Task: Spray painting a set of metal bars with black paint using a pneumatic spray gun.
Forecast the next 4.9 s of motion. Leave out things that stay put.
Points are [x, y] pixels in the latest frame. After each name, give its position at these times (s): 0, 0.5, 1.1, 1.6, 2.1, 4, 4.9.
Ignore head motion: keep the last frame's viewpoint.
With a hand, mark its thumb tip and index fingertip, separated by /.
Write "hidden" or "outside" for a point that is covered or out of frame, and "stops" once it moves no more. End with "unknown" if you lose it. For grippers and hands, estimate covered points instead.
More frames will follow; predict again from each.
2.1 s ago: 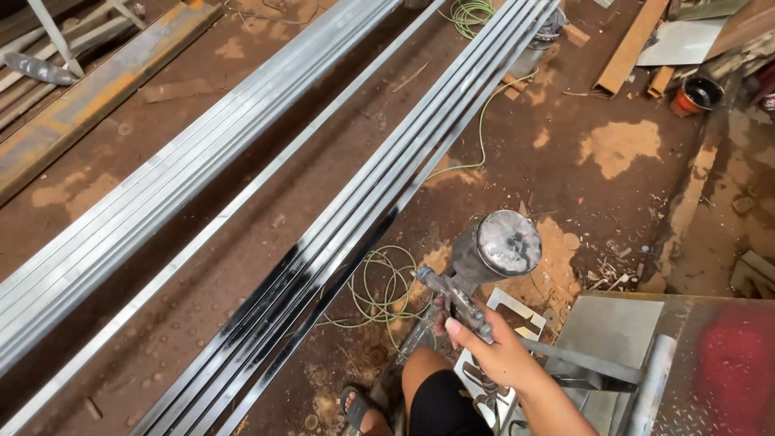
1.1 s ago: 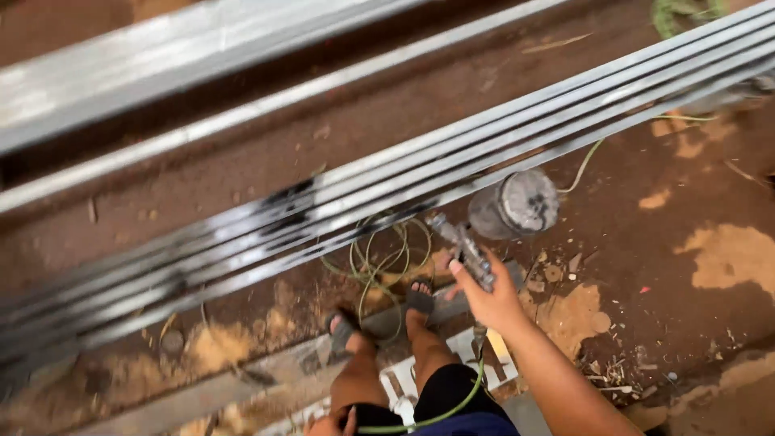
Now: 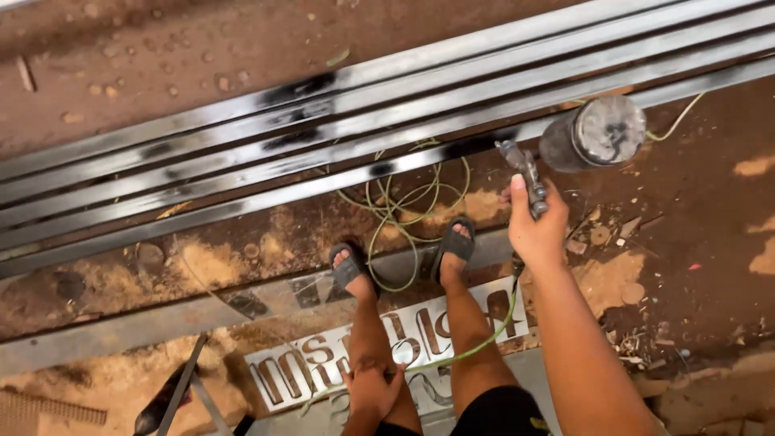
pneumatic spray gun with metal cup: [559, 153] [540, 156] [416, 172] [360, 189] [403, 173] [484, 162] [367, 189]
green air hose: [458, 357] [469, 358] [442, 363] [428, 364] [436, 364] hidden [459, 343]
right hand: [519, 181]/[513, 190] [504, 182]/[504, 196] [395, 207]/[403, 217] [345, 226]/[348, 214] [382, 204]/[388, 206] [454, 195]/[459, 208] [352, 218]/[359, 209]

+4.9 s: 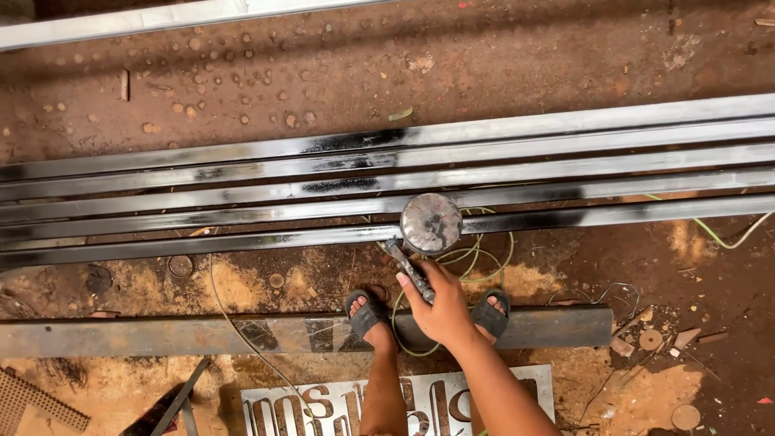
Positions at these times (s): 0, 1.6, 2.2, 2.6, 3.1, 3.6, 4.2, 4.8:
pneumatic spray gun with metal cup: [420, 245] [633, 236] [612, 236] [544, 232] [474, 228] [419, 233] [440, 225] [534, 224]
green air hose: [482, 432] outside outside outside outside outside outside outside
left hand: outside [417, 428]/outside stops
right hand: [400, 273]/[407, 264] [590, 253]/[589, 270] [569, 256]/[569, 269] [511, 259]/[517, 273] [451, 262]/[458, 266] [403, 268]/[408, 264] [420, 259]/[427, 262] [497, 245]/[503, 255]

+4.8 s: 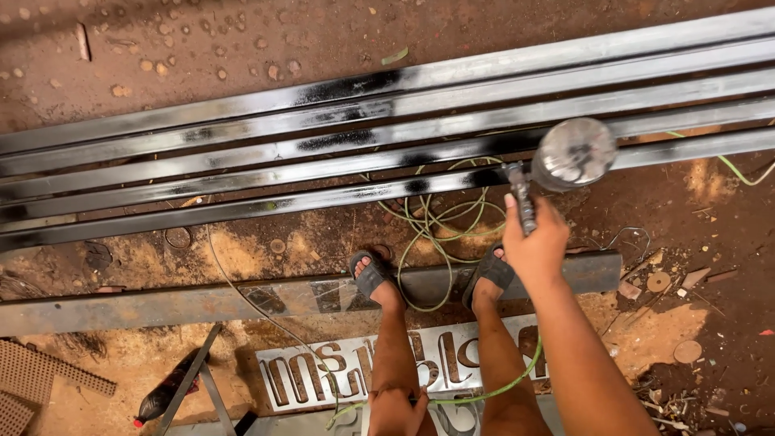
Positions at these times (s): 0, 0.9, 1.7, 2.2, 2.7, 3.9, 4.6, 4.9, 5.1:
pneumatic spray gun with metal cup: [549, 174] [442, 171] [462, 165] [531, 151] [603, 151] [647, 157] [537, 162] [505, 164] [472, 169]
green air hose: [489, 395] [469, 396] [470, 395] [486, 390] [506, 388] [539, 395] [508, 396] [495, 394] [489, 395]
left hand: [426, 388]/[412, 414] [421, 388]/[411, 410] [421, 385]/[409, 412] [423, 385]/[412, 412] [441, 396]/[424, 408] [477, 402]/[457, 409] [448, 412]/[434, 418] stops
right hand: [507, 201]/[514, 211] [421, 209]/[427, 208] [434, 204]/[440, 208] [495, 183]/[499, 192] [560, 180]/[562, 193] [607, 187]/[608, 200] [511, 200]/[513, 199] [486, 204]/[488, 200] [458, 212]/[463, 213]

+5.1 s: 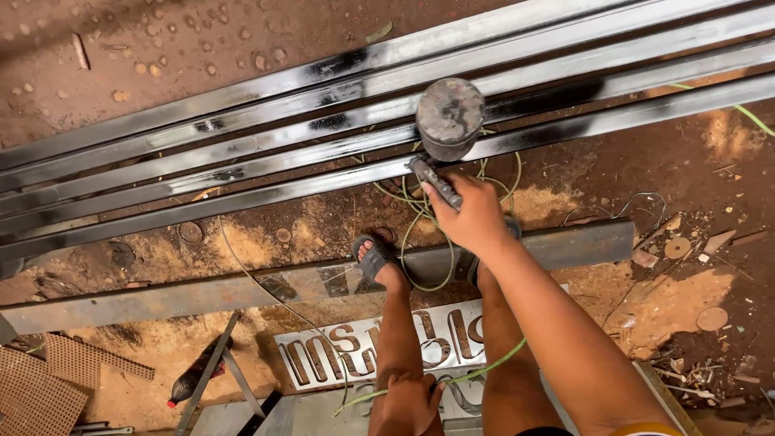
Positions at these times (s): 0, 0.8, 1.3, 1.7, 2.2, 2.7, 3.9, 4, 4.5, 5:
pneumatic spray gun with metal cup: [441, 145] [516, 154] [612, 141] [698, 132] [664, 111] [514, 115] [381, 137] [391, 135] [433, 124] [483, 116]
green air hose: [484, 369] [502, 371] [520, 364] [545, 357] [523, 345] [503, 362] [470, 361] [471, 360] [485, 360] [494, 359]
left hand: [443, 384]/[432, 393] [446, 385]/[431, 395] [453, 381]/[438, 389] [473, 378]/[458, 385] [445, 373]/[436, 374] [447, 381]/[440, 379] stops
right hand: [428, 191]/[436, 191] [485, 194]/[491, 200] [570, 176]/[572, 183] [639, 165]/[636, 183] [610, 146]/[607, 167] [481, 161]/[491, 172] [368, 185]/[373, 182] [376, 180]/[383, 178] [412, 168]/[419, 169] [455, 159]/[461, 165]

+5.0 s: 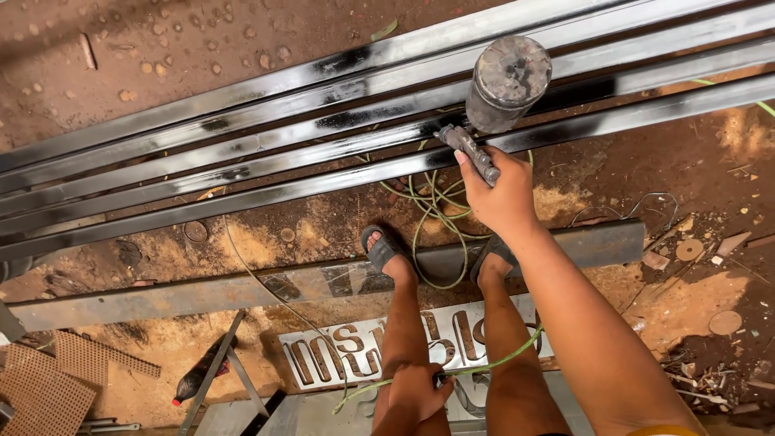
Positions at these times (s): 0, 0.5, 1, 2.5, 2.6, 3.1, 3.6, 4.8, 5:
pneumatic spray gun with metal cup: [489, 114] [554, 105] [642, 99] [468, 123] [452, 126] [396, 143] [406, 141] [630, 103] [649, 99]
green air hose: [499, 362] [514, 359] [531, 353] [491, 366] [488, 367] [477, 369] [479, 369] [533, 358] [539, 353]
right hand: [460, 157]/[467, 163] [515, 146]/[525, 164] [588, 132]/[583, 151] [441, 168]/[451, 176] [428, 171]/[437, 176] [380, 190]/[387, 190] [390, 188]/[400, 191] [577, 134]/[579, 152] [596, 129]/[596, 147]

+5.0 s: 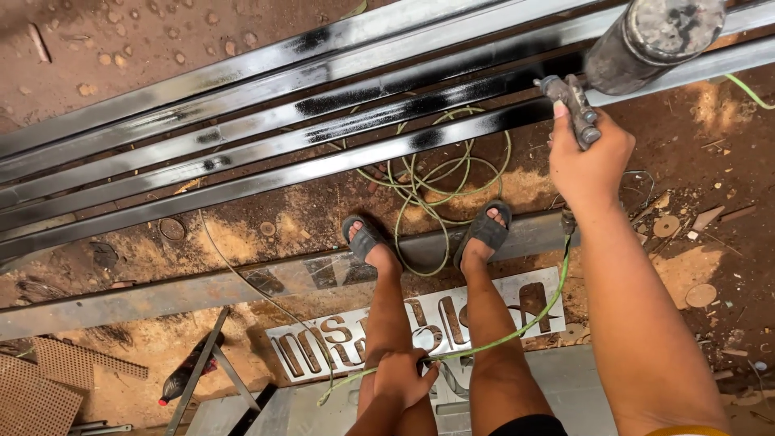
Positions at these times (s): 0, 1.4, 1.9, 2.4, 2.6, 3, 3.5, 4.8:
pneumatic spray gun with metal cup: [612, 71] [556, 73] [478, 86] [408, 104] [386, 109] [336, 131] [391, 112] [546, 74]
green air hose: [516, 334] [503, 338] [489, 341] [470, 345] [464, 347] [452, 344] [466, 347] [494, 336]
right hand: [560, 106]/[562, 124] [512, 113]/[522, 132] [447, 133]/[460, 147] [385, 151]/[398, 155] [365, 157]/[381, 163] [330, 182]/[333, 170] [373, 160]/[386, 164] [504, 110]/[512, 127]

